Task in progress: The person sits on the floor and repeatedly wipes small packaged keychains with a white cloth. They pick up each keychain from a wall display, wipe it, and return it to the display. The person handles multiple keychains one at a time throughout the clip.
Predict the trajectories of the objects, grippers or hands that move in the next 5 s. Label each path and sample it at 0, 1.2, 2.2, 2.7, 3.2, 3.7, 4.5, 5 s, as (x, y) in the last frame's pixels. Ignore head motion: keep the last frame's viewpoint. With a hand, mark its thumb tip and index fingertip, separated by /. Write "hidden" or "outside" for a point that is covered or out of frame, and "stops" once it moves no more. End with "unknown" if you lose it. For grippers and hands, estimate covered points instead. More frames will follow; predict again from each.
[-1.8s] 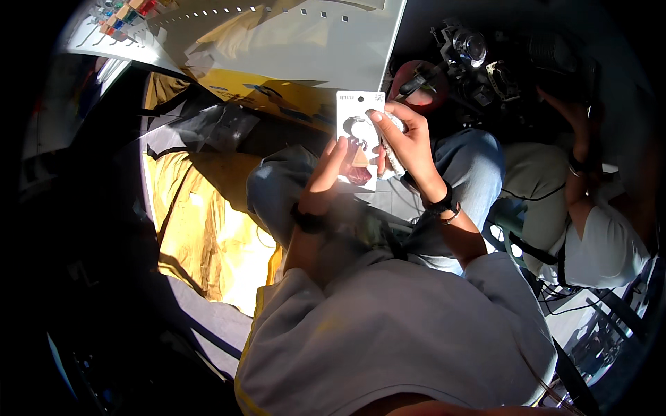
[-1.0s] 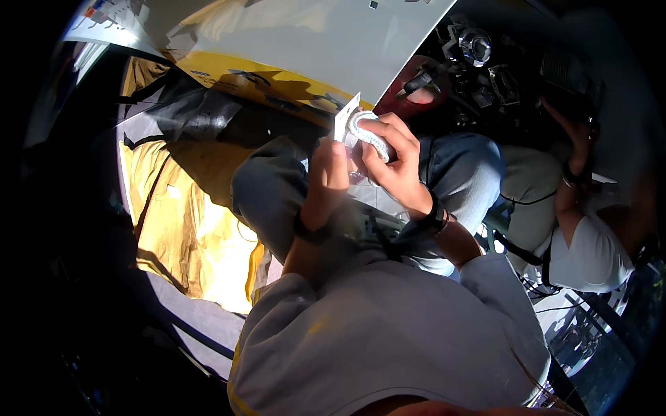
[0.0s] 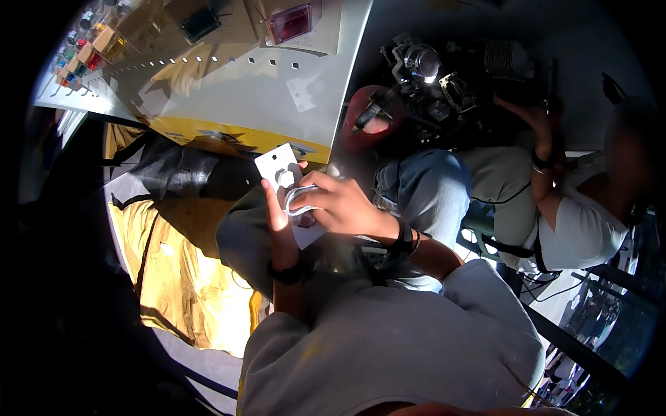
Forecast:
white card package with purple bottle charm: (290, 193) (285, 185) (316, 186) (283, 186) (234, 148) (240, 150) (239, 160) (248, 158)
white cloth: (301, 199) (311, 188) (325, 198) (303, 206) (307, 165) (295, 170) (291, 176) (289, 187)
left hand: (257, 181)/(291, 161) (253, 189)/(288, 162) (294, 175)/(326, 166) (254, 175)/(287, 160) (183, 137)/(237, 104) (197, 143)/(249, 112) (203, 147)/(239, 134) (203, 155)/(247, 133)
right hand: (319, 206)/(299, 208) (320, 202)/(304, 187) (338, 206)/(322, 199) (315, 217)/(300, 213) (302, 144)/(285, 117) (282, 185)/(279, 150) (309, 182)/(282, 174) (302, 197)/(272, 189)

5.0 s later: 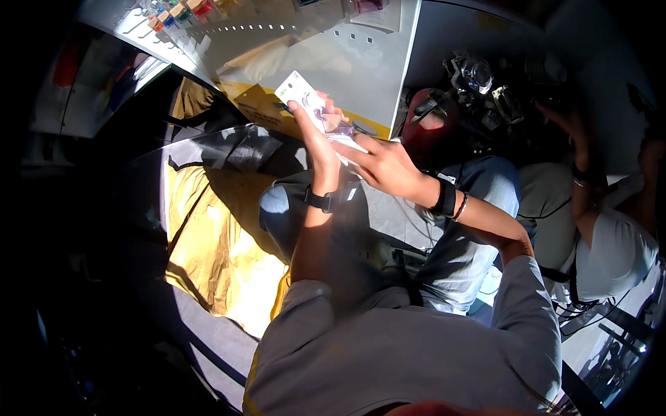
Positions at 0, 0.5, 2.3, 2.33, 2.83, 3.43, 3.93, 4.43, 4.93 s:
white card package with purple bottle charm: (319, 118) (311, 120) (311, 121) (316, 116) (319, 112) (338, 115) (324, 118) (314, 119) (324, 118)
white cloth: (350, 149) (362, 155) (356, 174) (360, 170) (347, 152) (373, 142) (365, 139) (364, 142) (366, 181)
left hand: (282, 104)/(322, 99) (267, 101)/(325, 98) (277, 115)/(315, 93) (285, 112)/(319, 91) (286, 98)/(330, 93) (302, 95)/(354, 94) (284, 94)/(341, 98) (277, 100)/(323, 97) (285, 92)/(338, 100)
right hand: (359, 163)/(335, 145) (376, 162)/(350, 154) (347, 177)/(335, 146) (347, 179)/(334, 147) (359, 168)/(338, 147) (365, 139)/(356, 112) (368, 144)/(353, 120) (358, 151)/(348, 125) (358, 152)/(356, 145)

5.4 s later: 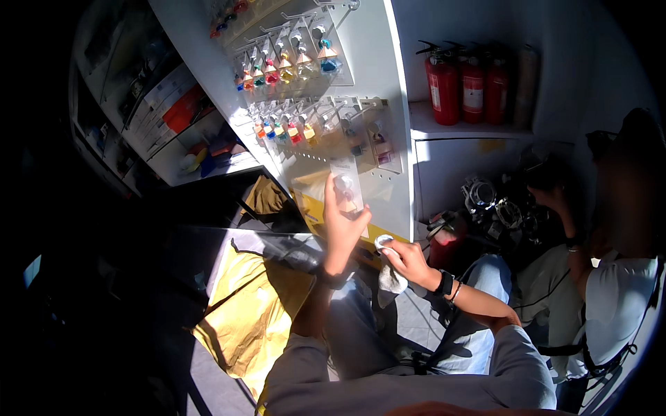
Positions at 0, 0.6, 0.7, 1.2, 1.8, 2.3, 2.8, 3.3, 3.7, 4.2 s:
white card package with purple bottle charm: (347, 190) (302, 40) (310, 41) (353, 34) (354, 46) (354, 46) hidden hidden hidden hidden
white card package with blue bottle charm: (328, 53) (328, 53) (328, 53) (323, 47) (318, 40) (280, 45) (315, 199) (395, 249) (397, 260) (390, 262)
white cloth: (389, 271) (396, 272) (397, 272) (394, 269) (391, 269) (393, 268) (399, 264) (416, 276) (416, 272) (390, 242)
left hand: (369, 203)/(335, 170) (328, 48)/(308, 24) (336, 51)/(315, 27) (366, 48)/(341, 25) (338, 53)/(306, 49) (288, 53)/(289, 52) (293, 212)/(336, 175) (408, 259)/(393, 243) (393, 247)/(407, 249) (367, 242)/(393, 242)
right hand: (387, 250)/(387, 246) (386, 252)/(384, 249) (386, 252)/(384, 250) (384, 252)/(382, 248) (381, 252)/(380, 248) (383, 251)/(381, 246) (394, 239)/(392, 236) (398, 233)/(398, 235) (399, 234)/(397, 237) (391, 248)/(385, 240)

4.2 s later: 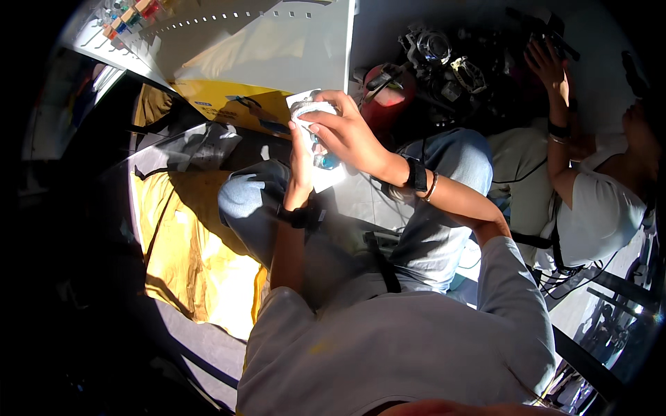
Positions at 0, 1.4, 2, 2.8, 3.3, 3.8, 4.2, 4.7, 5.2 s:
white card package with blue bottle charm: (316, 141) (302, 138) (308, 136) (293, 135) (295, 138) (289, 134) (279, 137) (273, 139) (266, 139)
white cloth: (315, 116) (307, 139) (319, 119) (320, 138) (325, 145) (328, 147) (302, 145) (318, 139) (301, 144)
left hand: (279, 122)/(316, 113) (279, 123)/(301, 109) (273, 127)/(297, 104) (260, 131)/(277, 100) (257, 125)/(286, 97) (257, 127)/(277, 102) (249, 131)/(274, 109) (238, 134)/(266, 107) (234, 144)/(259, 110)
right hand: (319, 125)/(307, 115) (321, 148)/(303, 135) (318, 122)/(309, 111) (322, 138)/(310, 128) (328, 137)/(312, 130) (327, 143)/(314, 132) (316, 166)/(290, 153) (328, 152)/(305, 137) (310, 164)/(294, 133)

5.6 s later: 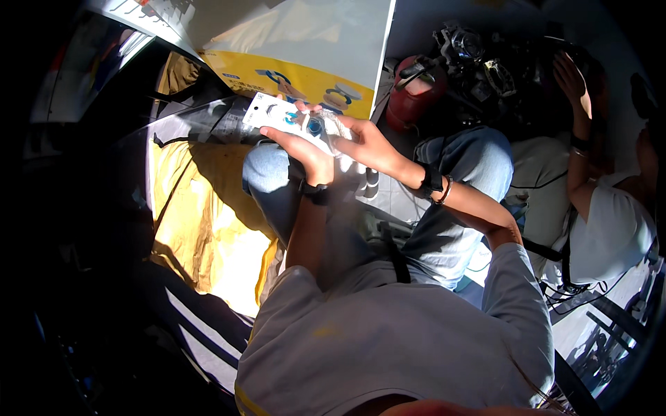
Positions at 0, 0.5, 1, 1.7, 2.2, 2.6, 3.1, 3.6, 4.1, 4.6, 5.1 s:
white card package with blue bottle charm: (295, 122) (299, 113) (302, 110) (341, 130) (354, 104) (346, 116) (358, 129) (319, 118) (338, 122) (307, 121) (344, 131)
white cloth: (338, 132) (359, 152) (325, 135) (375, 128) (380, 116) (393, 119) (343, 112) (379, 106) (372, 117) (360, 116) (395, 120)
left hand: (255, 133)/(279, 96) (274, 117)/(287, 91) (273, 110)/(305, 90) (316, 107)/(345, 103) (364, 129)/(340, 85) (341, 136)/(354, 94) (352, 144)/(360, 118) (309, 133)/(345, 88) (337, 134)/(354, 115) (300, 124)/(337, 124) (308, 123)/(365, 131)
right hand: (335, 144)/(322, 129) (351, 131)/(337, 124) (343, 150)/(323, 136) (350, 98)/(347, 89) (375, 75)/(368, 83) (429, 57)/(408, 60) (346, 119)/(356, 108) (397, 56)/(389, 59) (363, 101)/(351, 107) (362, 135)/(359, 129) (402, 100)/(385, 64)

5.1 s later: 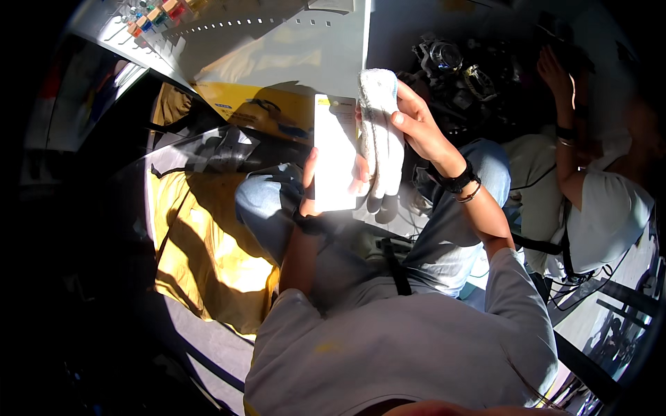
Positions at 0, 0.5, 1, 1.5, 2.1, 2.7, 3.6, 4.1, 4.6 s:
white card package with blue bottle charm: (335, 152) (323, 150) (318, 134) (311, 146) (357, 107) (360, 109) (342, 107) (326, 103) (319, 109)
white cloth: (381, 137) (340, 165) (354, 175) (365, 186) (358, 166) (360, 166) (373, 161) (365, 171) (332, 141)
left hand: (300, 147)/(354, 150) (297, 142)/(318, 127) (322, 138)/(308, 119) (291, 143)/(287, 119) (293, 204)/(294, 204) (301, 205)/(299, 202) (289, 174)/(287, 169) (337, 135)/(314, 101) (299, 104)/(335, 101)
right hand: (386, 118)/(367, 85) (357, 179)/(338, 157) (340, 174)/(343, 154) (341, 173)/(332, 167) (361, 146)/(352, 138) (359, 149)/(351, 140) (359, 146)/(357, 138) (347, 146)/(350, 137) (337, 158)/(336, 140)

